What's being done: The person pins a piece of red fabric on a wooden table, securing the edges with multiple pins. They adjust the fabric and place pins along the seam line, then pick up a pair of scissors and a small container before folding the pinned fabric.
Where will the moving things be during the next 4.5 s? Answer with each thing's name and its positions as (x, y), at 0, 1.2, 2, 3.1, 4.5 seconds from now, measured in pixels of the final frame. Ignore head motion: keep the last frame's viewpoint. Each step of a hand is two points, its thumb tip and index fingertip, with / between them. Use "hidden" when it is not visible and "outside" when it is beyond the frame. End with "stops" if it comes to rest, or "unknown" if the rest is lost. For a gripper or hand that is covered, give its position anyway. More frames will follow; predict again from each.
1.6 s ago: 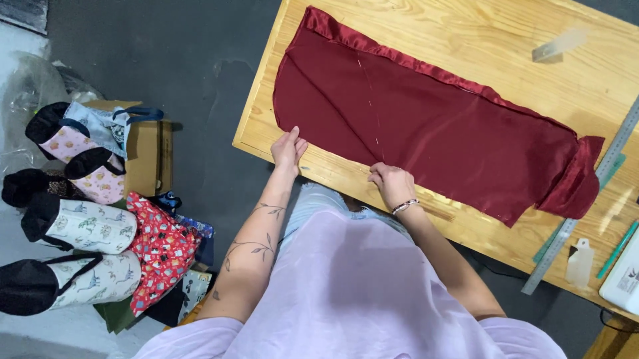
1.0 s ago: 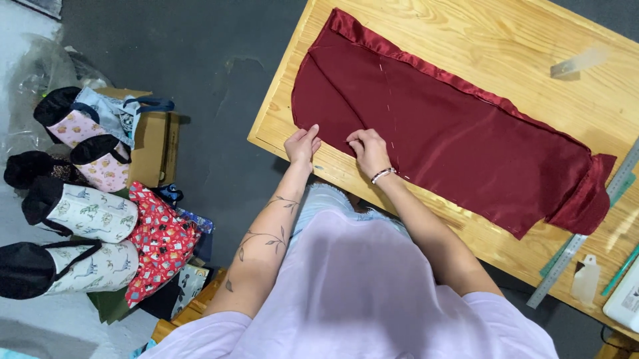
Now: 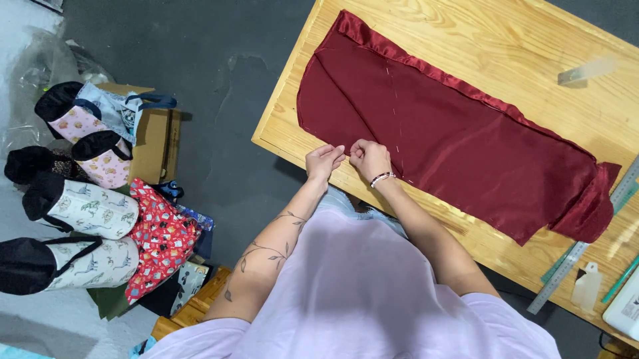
left hand: (346, 146)/(334, 146) (342, 142)/(338, 147) (373, 156)/(365, 161) (379, 160)/(369, 163) (379, 158)/(368, 161)
right hand: (352, 156)/(352, 154) (388, 174)/(390, 169) (377, 187)/(385, 179) (423, 189)/(426, 189) (390, 173)/(389, 167)

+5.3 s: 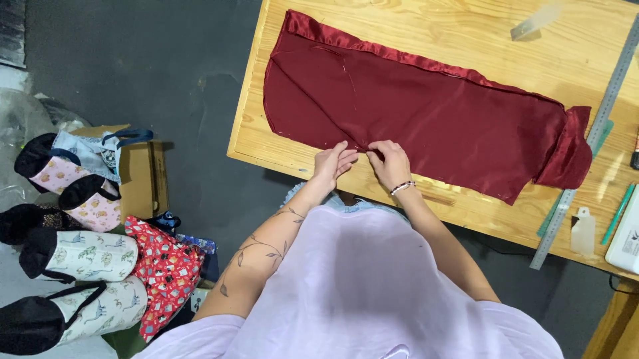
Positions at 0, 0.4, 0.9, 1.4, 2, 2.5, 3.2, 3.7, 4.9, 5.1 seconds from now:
left hand: (347, 140)/(346, 148) (339, 128)/(349, 135) (333, 151)/(333, 160) (355, 157)/(352, 158) (365, 149)/(358, 151) (375, 158)/(364, 158) (371, 158)/(363, 158) (367, 155)/(367, 156) (357, 156)/(360, 157) (358, 156)/(361, 157)
right hand: (370, 154)/(369, 147) (374, 145)/(372, 141) (380, 151)/(379, 144) (399, 161)/(404, 146) (379, 160)/(379, 149) (385, 167)/(383, 161) (394, 147)/(399, 139) (426, 166)/(423, 162) (404, 175)/(402, 171) (402, 174)/(400, 170)

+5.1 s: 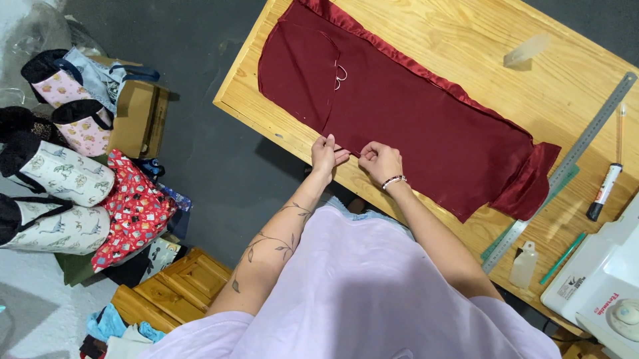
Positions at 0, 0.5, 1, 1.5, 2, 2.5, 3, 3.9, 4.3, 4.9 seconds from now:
left hand: (329, 135)/(333, 138) (331, 134)/(335, 138) (354, 142)/(347, 146) (357, 140)/(352, 145) (369, 155)/(362, 157) (366, 153)/(361, 157) (365, 152)/(360, 157) (366, 153)/(361, 157) (365, 152)/(359, 157) (379, 162)/(369, 164)
right hand: (362, 160)/(361, 156) (358, 153)/(357, 150) (361, 151)/(368, 146) (388, 169)/(388, 157) (377, 166)/(376, 160) (375, 165)/(376, 156) (385, 155)/(391, 149) (396, 151)/(401, 144) (423, 182)/(420, 176) (392, 174)/(393, 168)

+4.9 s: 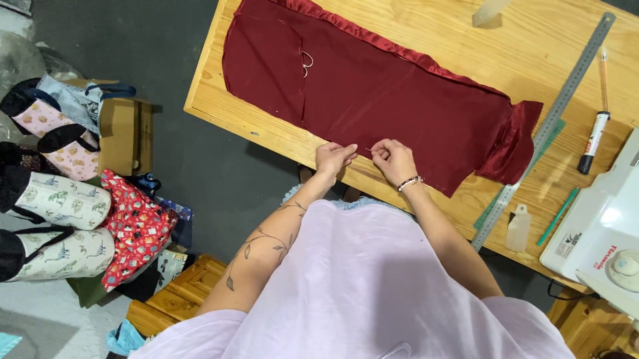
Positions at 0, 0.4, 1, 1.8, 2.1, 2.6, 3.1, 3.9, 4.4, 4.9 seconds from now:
dark red satin fabric: (373, 92) (375, 92) (374, 92) (374, 92) (374, 93) (371, 91) (371, 97) (368, 105) stops
small translucent pin container: (489, 11) (489, 11) (489, 11) (489, 11) (489, 11) (489, 11) (489, 11) (463, 33) (477, 28) (478, 0)
left hand: (358, 146)/(350, 149) (357, 150)/(350, 148) (359, 150)/(352, 150) (358, 145)/(353, 143) (362, 146)/(358, 147) (362, 143)/(356, 146) (373, 125)/(356, 138) (457, 34)/(477, 26) (476, 34)/(494, 14) (483, 12)/outside
right hand: (373, 156)/(373, 150) (372, 159)/(372, 156) (372, 159)/(373, 155) (370, 154)/(369, 150) (371, 153)/(371, 148) (388, 138)/(394, 134) (494, 57)/(504, 49) (480, 35)/(475, 31) (482, 27)/(488, 16) (528, 24)/(538, 17)

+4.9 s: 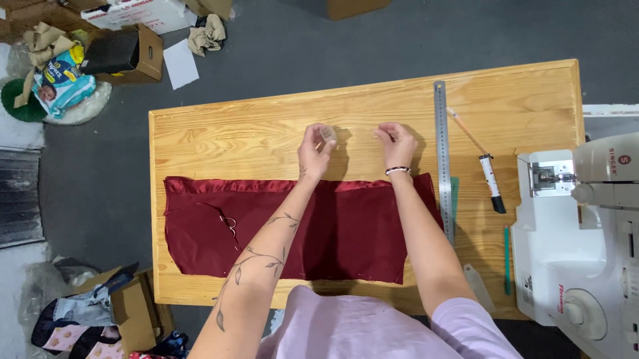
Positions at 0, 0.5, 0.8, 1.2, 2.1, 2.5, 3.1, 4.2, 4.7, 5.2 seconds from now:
dark red satin fabric: (300, 229) (300, 229) (300, 229) (297, 226) (291, 230) (289, 222) (300, 210) stops
left hand: (335, 142)/(325, 127) (327, 166)/(309, 147) (291, 234)/(280, 223) (263, 274)/(255, 276) (251, 229)/(248, 228) (229, 265)/(230, 259) (257, 261)/(259, 262) (279, 267)/(275, 265) (274, 270)/(278, 273) (279, 269)/(281, 270)
right hand: (376, 130)/(379, 125) (391, 137)/(391, 136) (394, 133)/(394, 130) (336, 131)/(335, 131) (396, 151)/(405, 145) (401, 144)/(414, 145) (288, 268)/(287, 262) (284, 280)/(283, 276) (287, 279)/(291, 265) (288, 276)/(298, 264)

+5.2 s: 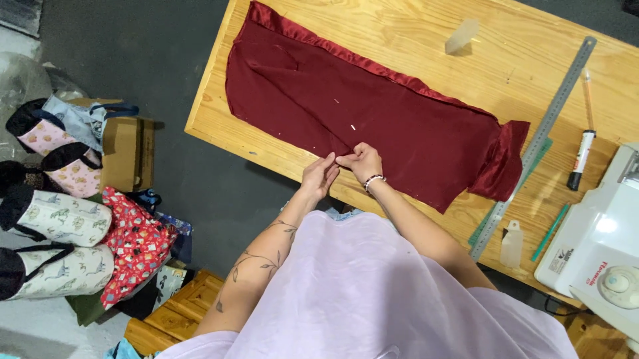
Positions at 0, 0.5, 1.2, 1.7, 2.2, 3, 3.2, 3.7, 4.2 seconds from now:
left hand: (335, 152)/(330, 156) (321, 151)/(322, 157) (365, 168)/(361, 172) (370, 167)/(365, 174) (370, 171)/(365, 174) (368, 167)/(362, 173) (366, 167)/(362, 173) (380, 176)/(378, 179) (371, 177)/(371, 177)
right hand: (339, 162)/(354, 157) (493, 95)/(504, 91) (503, 93)/(513, 86) (378, 174)/(377, 168) (377, 180)/(377, 175) (373, 176)/(382, 169) (379, 167)/(391, 159) (392, 185)/(394, 176) (394, 184)/(394, 180)

